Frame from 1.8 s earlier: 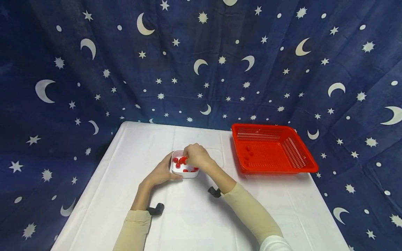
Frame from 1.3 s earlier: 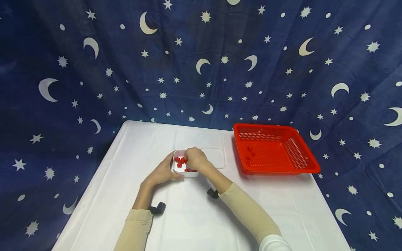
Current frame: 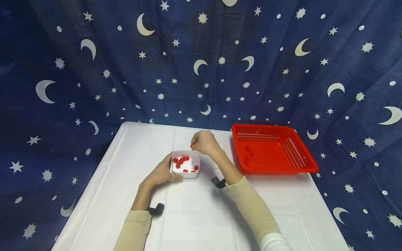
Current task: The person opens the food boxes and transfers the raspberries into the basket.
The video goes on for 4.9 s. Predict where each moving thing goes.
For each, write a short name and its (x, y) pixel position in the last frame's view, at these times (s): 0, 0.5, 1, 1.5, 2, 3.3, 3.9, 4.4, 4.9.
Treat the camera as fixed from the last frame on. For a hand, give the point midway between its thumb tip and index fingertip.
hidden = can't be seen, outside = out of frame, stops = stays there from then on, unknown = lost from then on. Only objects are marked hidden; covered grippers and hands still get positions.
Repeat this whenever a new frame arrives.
red raspberry: (192, 145) (211, 128) (236, 122) (247, 128) hidden hidden hidden hidden hidden
right hand: (194, 146) (212, 128) (237, 121) (250, 126) (252, 132) (250, 141) (248, 145) (249, 139) (244, 123)

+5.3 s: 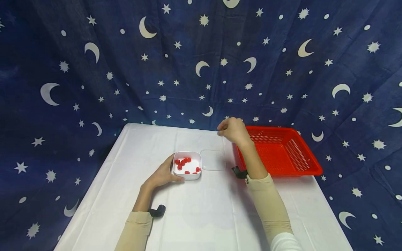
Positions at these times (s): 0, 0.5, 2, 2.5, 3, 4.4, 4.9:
red raspberry: (198, 169) (198, 169) hidden (200, 147) (223, 130) hidden hidden
right hand: (220, 131) (196, 157) (195, 166) (199, 149) (224, 130) (254, 141) (255, 144)

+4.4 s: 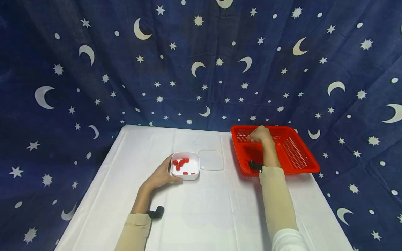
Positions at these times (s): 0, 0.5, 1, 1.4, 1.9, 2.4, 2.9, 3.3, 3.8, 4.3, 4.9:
right hand: (251, 140) (252, 143) (252, 145) (252, 145) (254, 140) (244, 126) (210, 134) (192, 149) (182, 161) (183, 163) (185, 165)

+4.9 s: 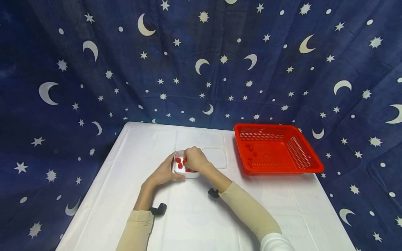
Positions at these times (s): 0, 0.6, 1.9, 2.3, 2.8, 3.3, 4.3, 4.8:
red raspberry: (185, 162) (189, 151) (246, 124) (254, 130) hidden hidden hidden hidden
right hand: (188, 163) (190, 154) (249, 123) (256, 129) (260, 135) (261, 138) (258, 146) (261, 142)

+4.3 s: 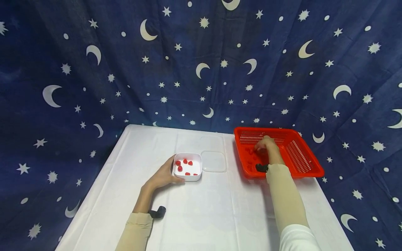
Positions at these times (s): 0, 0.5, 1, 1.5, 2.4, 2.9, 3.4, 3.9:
right hand: (259, 149) (261, 145) (260, 129) (244, 122) (197, 149) (191, 160) stops

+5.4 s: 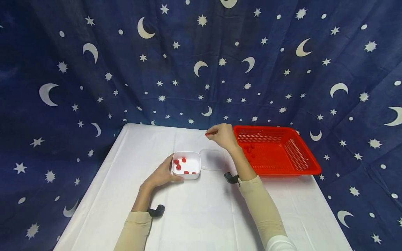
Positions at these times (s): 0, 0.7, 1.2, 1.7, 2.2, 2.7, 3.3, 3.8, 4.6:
red raspberry: (207, 135) (235, 124) (245, 126) hidden hidden hidden hidden hidden hidden
right hand: (208, 134) (237, 122) (248, 126) (252, 133) (256, 138) (256, 141) (254, 143) (255, 135) (221, 126)

